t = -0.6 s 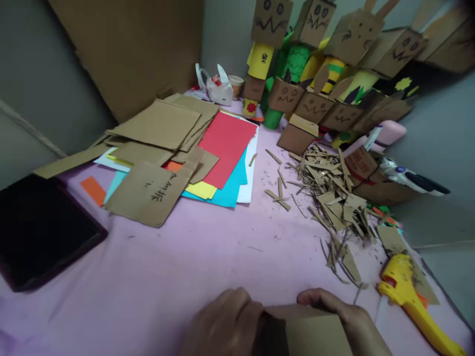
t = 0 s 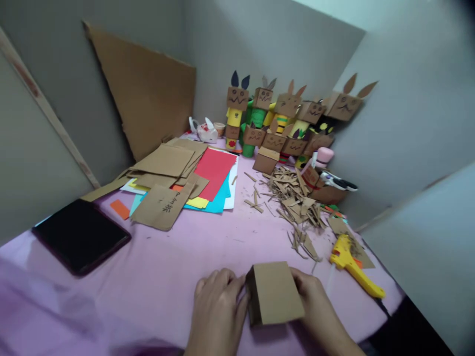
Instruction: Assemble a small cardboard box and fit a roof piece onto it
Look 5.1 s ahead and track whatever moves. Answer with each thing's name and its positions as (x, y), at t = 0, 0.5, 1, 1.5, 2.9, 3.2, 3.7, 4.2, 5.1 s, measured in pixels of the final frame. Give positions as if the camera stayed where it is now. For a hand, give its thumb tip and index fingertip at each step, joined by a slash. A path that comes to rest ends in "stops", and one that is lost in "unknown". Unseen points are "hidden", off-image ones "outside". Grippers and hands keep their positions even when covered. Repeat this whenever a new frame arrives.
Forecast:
small open cardboard box frame: (273, 294) (267, 286) (261, 282) (261, 282) (268, 290) (267, 292) (273, 294) (269, 301) (265, 300)
left hand: (243, 293)/(250, 286) (241, 283)/(248, 284) (236, 287)/(244, 281) (238, 285)/(244, 282) (243, 331)/(250, 281) (242, 330)/(249, 282) (240, 325)/(243, 269) (257, 295)/(239, 242) (246, 263)/(257, 258)
right hand: (283, 291)/(271, 287) (282, 294)/(263, 283) (284, 291)/(271, 268) (284, 277)/(267, 273) (281, 284)/(262, 278) (299, 273)/(286, 254) (278, 334)/(281, 252) (306, 305)/(290, 252) (300, 288)/(270, 262)

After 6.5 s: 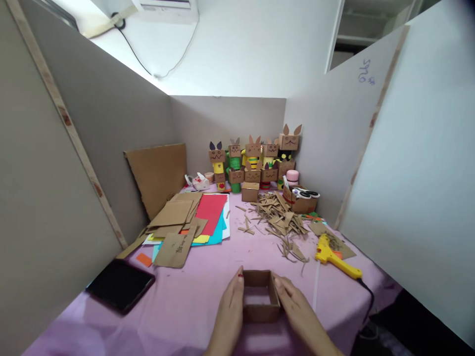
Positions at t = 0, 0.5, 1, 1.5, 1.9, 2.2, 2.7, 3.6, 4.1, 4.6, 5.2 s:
small open cardboard box frame: (260, 296) (252, 282) (251, 284) (244, 272) (247, 274) (250, 280) (252, 278) (251, 278) (248, 274) (246, 265) (245, 267)
left hand: (243, 274)/(242, 267) (233, 274)/(232, 257) (233, 265)/(238, 256) (221, 266)/(227, 251) (225, 255)/(236, 245) (228, 262)/(234, 250) (228, 245)/(241, 240) (241, 251)/(249, 246) (240, 248)/(248, 253) (238, 247)/(246, 245) (239, 248)/(244, 249)
right hand: (274, 277)/(264, 271) (271, 293)/(264, 275) (267, 272)/(259, 262) (273, 273)/(266, 261) (263, 259)/(260, 247) (265, 261)/(263, 249) (268, 249)/(259, 242) (259, 253)/(254, 244) (259, 251)/(254, 241) (258, 250)/(253, 241) (256, 252)/(249, 257)

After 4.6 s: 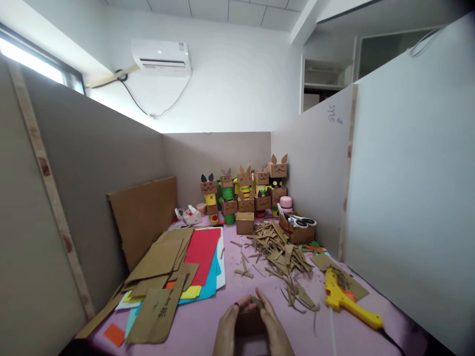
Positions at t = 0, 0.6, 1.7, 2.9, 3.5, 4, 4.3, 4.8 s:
small open cardboard box frame: (249, 328) (249, 333) (258, 345) stops
left hand: (239, 303)/(248, 298) (239, 306)/(246, 305) (248, 302)/(254, 305) (248, 305)/(254, 308) (248, 304)/(254, 308) (247, 303)/(254, 311) stops
right hand: (262, 305)/(256, 289) (260, 309)/(252, 316) (266, 307)/(258, 314) (265, 309)/(258, 315) (265, 310)/(257, 314) stops

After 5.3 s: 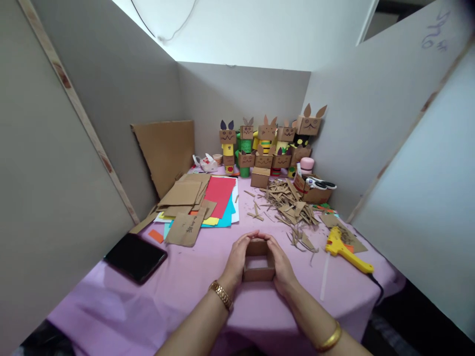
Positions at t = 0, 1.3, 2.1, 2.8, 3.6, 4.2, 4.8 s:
small open cardboard box frame: (258, 261) (250, 256) (254, 276) stops
left hand: (252, 235)/(258, 234) (237, 250)/(238, 230) (241, 277)/(233, 246) (239, 264)/(237, 248) stops
right hand: (268, 242)/(260, 237) (267, 251)/(263, 240) (262, 304)/(266, 251) (261, 298)/(264, 251) (261, 299)/(264, 252) (265, 303)/(261, 253) (266, 303)/(260, 253)

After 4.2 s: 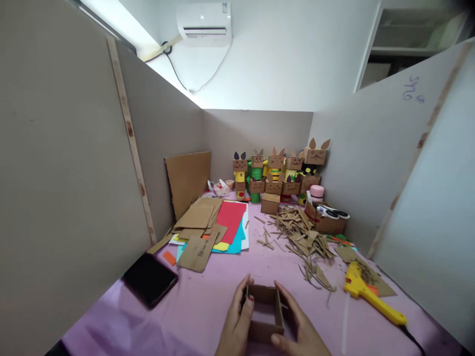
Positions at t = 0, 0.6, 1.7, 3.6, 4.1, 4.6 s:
right hand: (276, 341)/(273, 284) (278, 340)/(271, 283) (277, 338)/(269, 283) (274, 329)/(267, 284) (275, 335)/(268, 283) (276, 334)/(271, 283)

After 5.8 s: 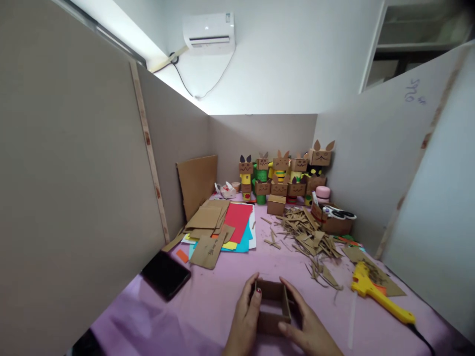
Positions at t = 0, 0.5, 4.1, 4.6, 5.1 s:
small open cardboard box frame: (272, 307) (274, 294) (273, 316) (274, 311) (274, 310)
flat cardboard piece with black writing: (207, 251) (207, 251) (277, 288) stops
left hand: (257, 288)/(257, 275) (236, 258)/(226, 244) (268, 303)/(263, 267) (267, 297)/(263, 264) (267, 294)/(262, 263)
right hand: (281, 324)/(279, 279) (283, 309)/(283, 270) unknown

